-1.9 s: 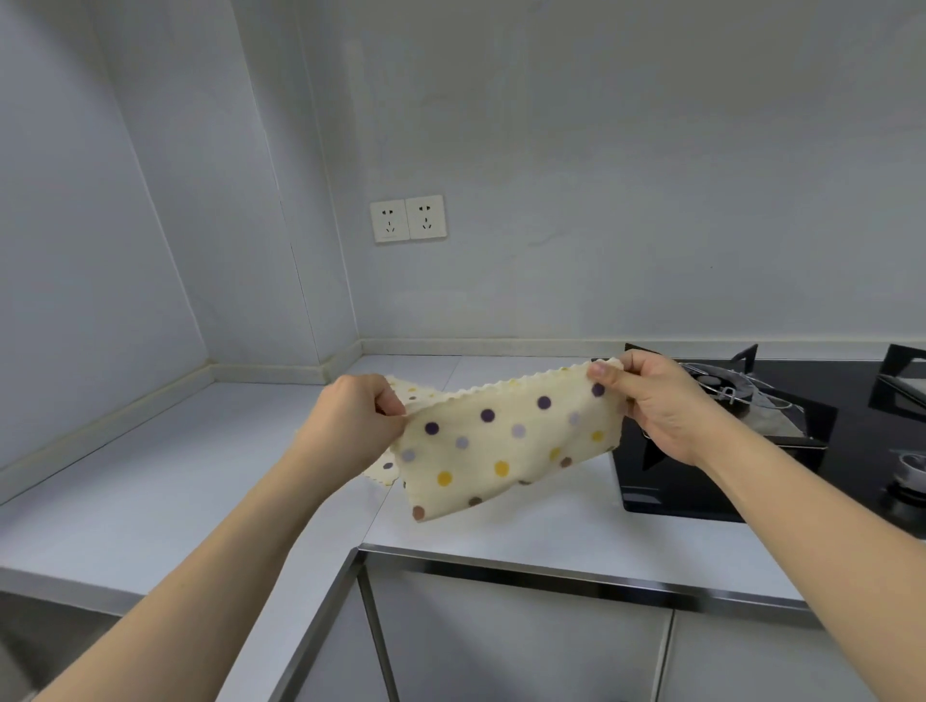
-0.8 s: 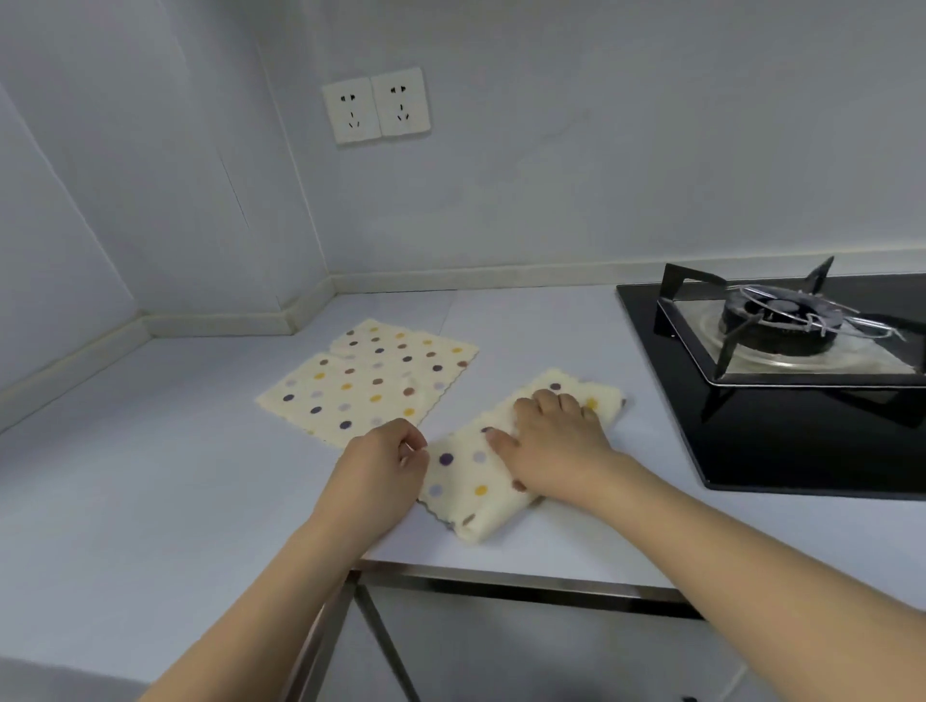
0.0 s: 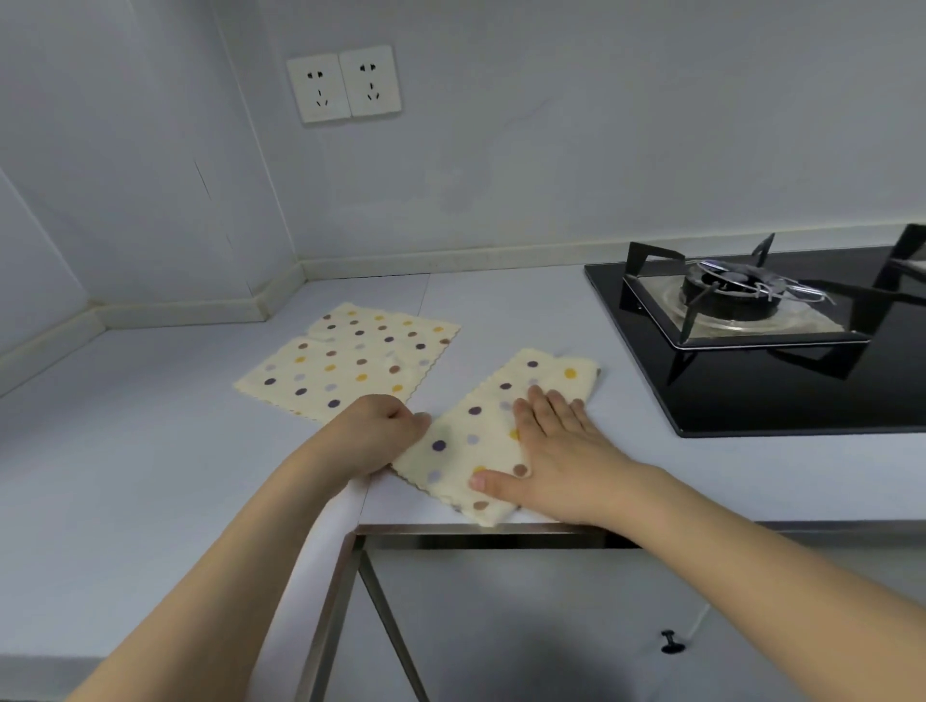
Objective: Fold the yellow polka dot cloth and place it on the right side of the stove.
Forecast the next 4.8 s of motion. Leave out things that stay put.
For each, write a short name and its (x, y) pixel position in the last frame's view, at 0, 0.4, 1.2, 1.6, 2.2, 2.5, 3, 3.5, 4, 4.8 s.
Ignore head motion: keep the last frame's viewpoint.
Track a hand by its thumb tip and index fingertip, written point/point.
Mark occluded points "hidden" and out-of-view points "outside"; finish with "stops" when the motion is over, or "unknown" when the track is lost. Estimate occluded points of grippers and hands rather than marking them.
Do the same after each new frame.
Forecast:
yellow polka dot cloth: (496, 431) (491, 435) (482, 441) (482, 435) (484, 435) (486, 419) (483, 410) (483, 421) (505, 410) (533, 448)
left hand: (426, 417)/(404, 439) (433, 434)/(401, 444) (509, 346)/(496, 365) (503, 347)/(488, 354) (501, 328)/(492, 346) (494, 302)/(487, 334) (491, 288)/(492, 315) (476, 332)/(486, 320) (427, 412)/(456, 420) (473, 466)/(467, 480)
right hand: (476, 474)/(519, 392) (487, 430)/(525, 377) (536, 405)/(548, 364) (538, 403)/(550, 363) (565, 365)/(577, 355) (571, 318)/(580, 313) (539, 337)/(537, 339) (531, 364)/(536, 357) (491, 452)/(508, 395) (561, 460)/(556, 454)

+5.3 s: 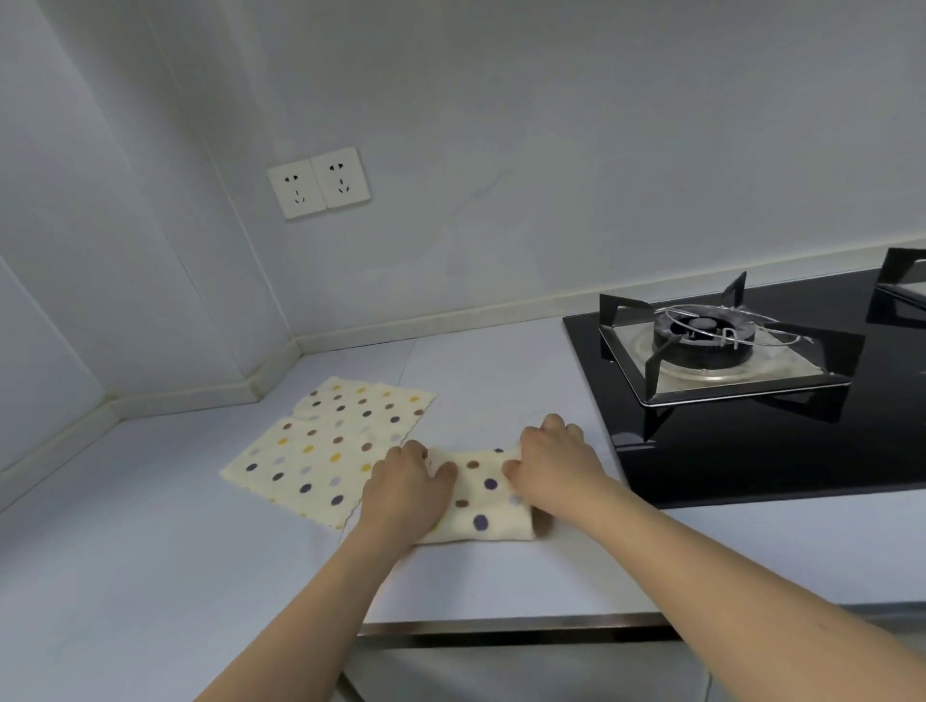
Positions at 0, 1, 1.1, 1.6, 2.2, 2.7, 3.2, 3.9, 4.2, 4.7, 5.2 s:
yellow polka dot cloth: (480, 496) (513, 419) (509, 405) (629, 239) outside outside outside outside outside outside outside
left hand: (444, 457)/(425, 456) (461, 373)/(462, 403) (447, 357)/(453, 386) (591, 155)/(608, 189) outside outside outside outside outside outside outside
right hand: (511, 453)/(523, 447) (550, 359)/(554, 371) (547, 345)/(553, 356) (707, 76)/(709, 110) outside outside outside outside outside outside outside

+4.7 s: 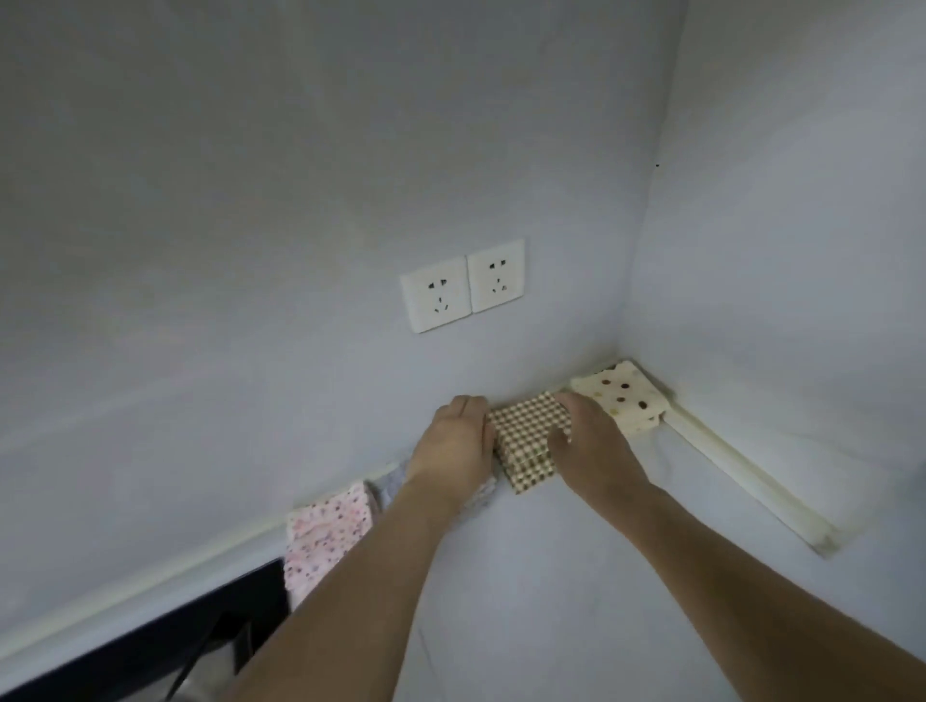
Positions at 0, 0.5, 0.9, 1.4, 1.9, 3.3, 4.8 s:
left hand: (485, 420)/(483, 399) outside/(16, 581) outside outside unknown
right hand: (556, 431)/(554, 399) (126, 643)/(156, 558) outside outside unknown

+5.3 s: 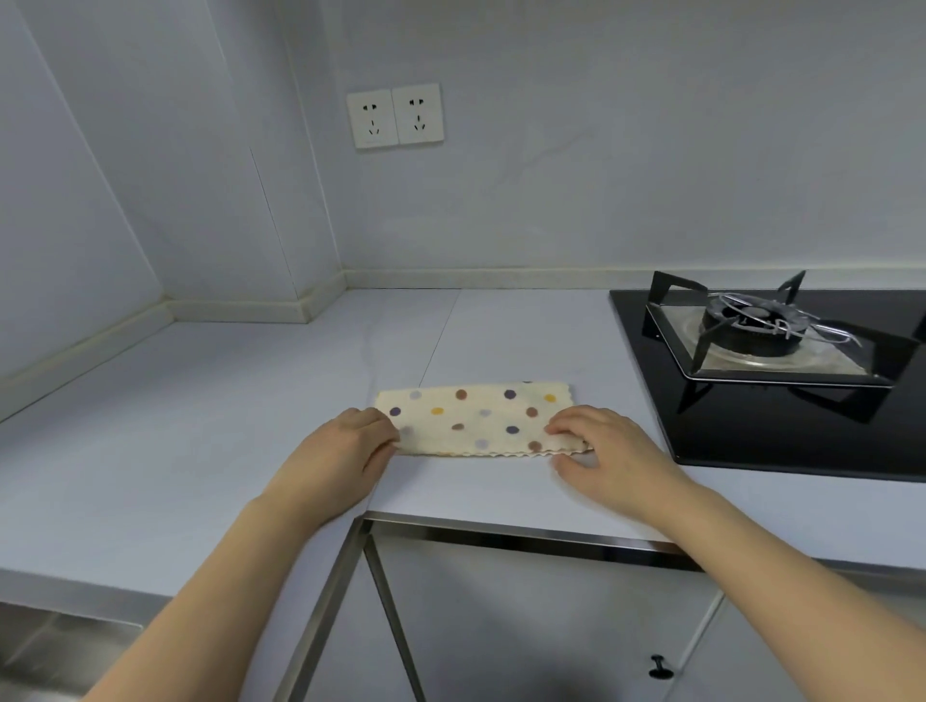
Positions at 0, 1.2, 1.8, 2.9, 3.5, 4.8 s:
yellow polka dot cloth: (477, 420) (515, 417) (489, 440) (500, 430) (500, 437) (495, 421)
left hand: (390, 443)/(396, 445) (383, 393)/(388, 416) (376, 404)/(404, 399) (408, 387)/(403, 399) (418, 400)/(421, 402) (450, 396)/(438, 419)
right hand: (552, 452)/(540, 426) (624, 338)/(611, 352) (579, 383)/(589, 394) (579, 373)/(591, 381) (506, 403)/(525, 394) (526, 410)/(572, 405)

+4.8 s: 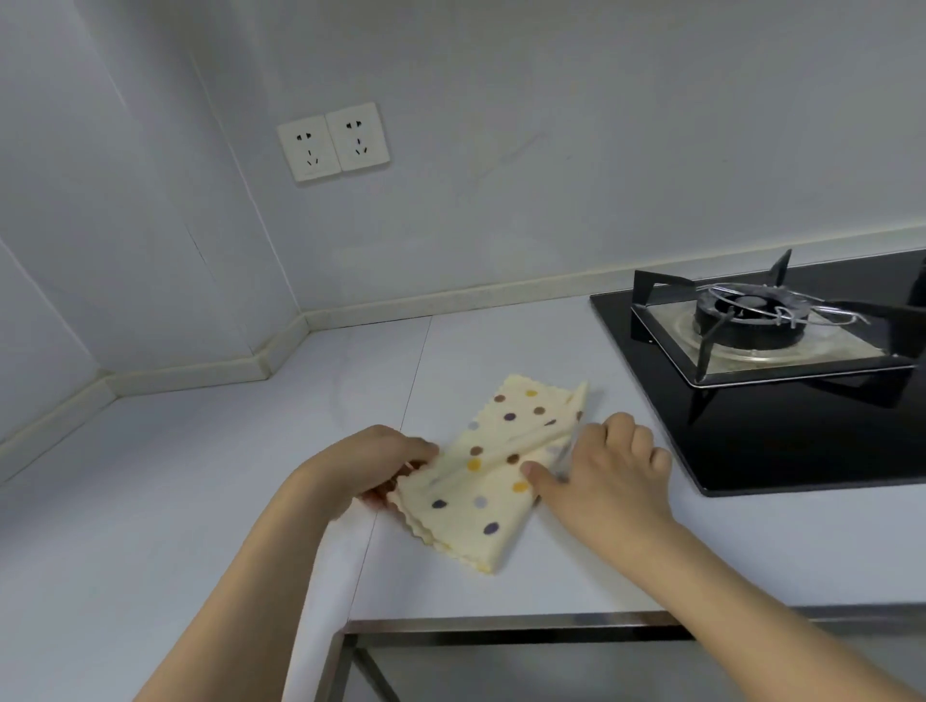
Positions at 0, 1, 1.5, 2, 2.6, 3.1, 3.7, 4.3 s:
yellow polka dot cloth: (492, 466) (513, 472) (507, 480) (527, 480) (521, 480) (518, 481) (523, 511) (511, 524)
left hand: (435, 451)/(425, 481) (475, 425)/(454, 436) (472, 417)/(455, 433) (522, 398)/(517, 384) (509, 393)/(510, 385) (517, 517)/(493, 442) (506, 660)/(468, 507) (469, 489)/(432, 531)
right hand: (526, 457)/(576, 440) (491, 518)/(502, 495) (546, 469)/(555, 466) (574, 448)/(595, 453) (552, 435)/(564, 395) (554, 438)/(564, 398) (533, 609)/(524, 562) (563, 489)/(600, 526)

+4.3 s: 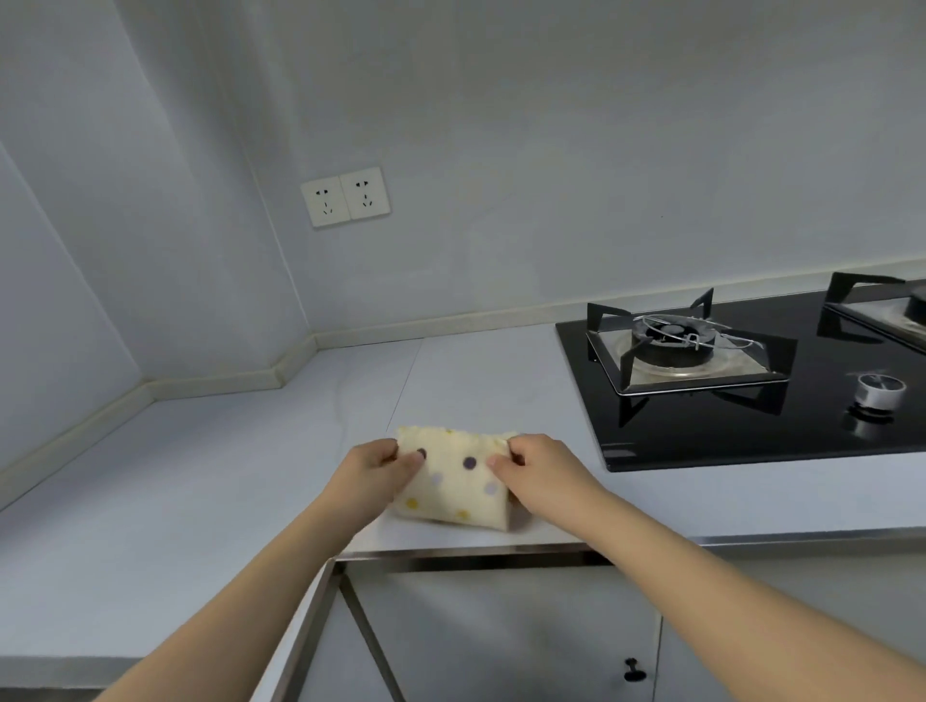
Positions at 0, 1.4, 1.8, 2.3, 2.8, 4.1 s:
yellow polka dot cloth: (454, 476) (489, 427) (479, 401) (574, 240) (835, 181) outside
left hand: (425, 451)/(400, 483) (448, 368)/(458, 382) (439, 362)/(439, 386) (531, 190)/(533, 212) (776, 129)/(777, 159) outside
right hand: (493, 454)/(515, 478) (535, 370)/(515, 397) (511, 353)/(507, 377) (621, 193)/(610, 229) (877, 133)/(859, 173) outside

